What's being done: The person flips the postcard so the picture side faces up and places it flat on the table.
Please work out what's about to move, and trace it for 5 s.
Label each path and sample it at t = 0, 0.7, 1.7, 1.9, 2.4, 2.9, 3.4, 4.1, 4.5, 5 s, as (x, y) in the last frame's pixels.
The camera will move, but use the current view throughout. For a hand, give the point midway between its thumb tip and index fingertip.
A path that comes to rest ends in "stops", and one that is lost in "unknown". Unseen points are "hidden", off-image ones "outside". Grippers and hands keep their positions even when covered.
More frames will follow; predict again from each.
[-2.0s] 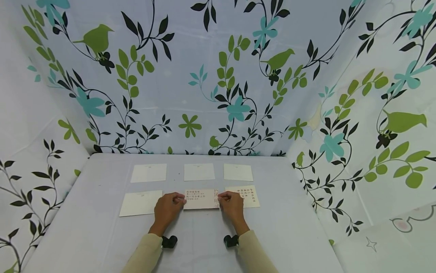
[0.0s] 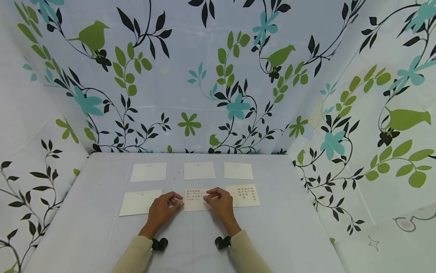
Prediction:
left hand: (180, 201) (177, 201) (164, 199) (162, 199) (154, 200) (148, 201) (140, 200) (129, 203) (122, 205) (120, 206)
right hand: (203, 194) (197, 196) (188, 198) (186, 197) (182, 198) (176, 201) (171, 203) (166, 205) (162, 206) (157, 208)

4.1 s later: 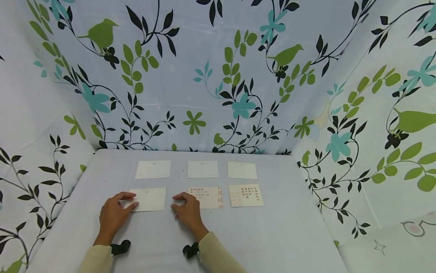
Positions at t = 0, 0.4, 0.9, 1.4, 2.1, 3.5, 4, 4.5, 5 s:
left hand: (134, 199) (127, 201) (125, 203) (125, 203) (126, 203) (120, 201) stops
right hand: (170, 202) (166, 204) (161, 205) (159, 205) (161, 202) stops

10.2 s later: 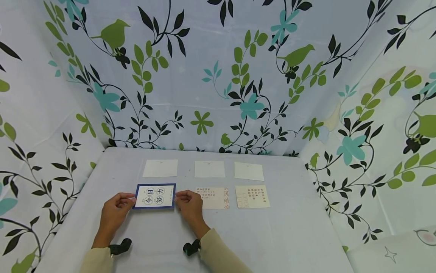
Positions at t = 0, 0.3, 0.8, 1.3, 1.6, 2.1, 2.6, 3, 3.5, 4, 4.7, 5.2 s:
left hand: (132, 196) (130, 197) (128, 199) (127, 200) (126, 200) (125, 201) (126, 202) (126, 201) (130, 197) (134, 193) (135, 187) (134, 182)
right hand: (173, 197) (172, 197) (171, 200) (170, 201) (169, 201) (168, 202) (169, 202) (171, 201) (171, 198) (172, 195) (172, 188) (171, 184)

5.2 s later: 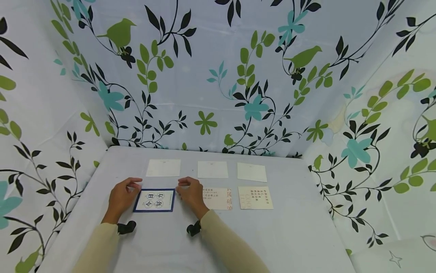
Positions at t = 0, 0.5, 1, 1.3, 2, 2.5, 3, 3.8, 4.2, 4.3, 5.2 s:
left hand: (138, 182) (138, 178) (141, 173) (143, 171) stops
right hand: (175, 184) (175, 178) (176, 174) (176, 172) (174, 172) (173, 172) (177, 170) (179, 170) stops

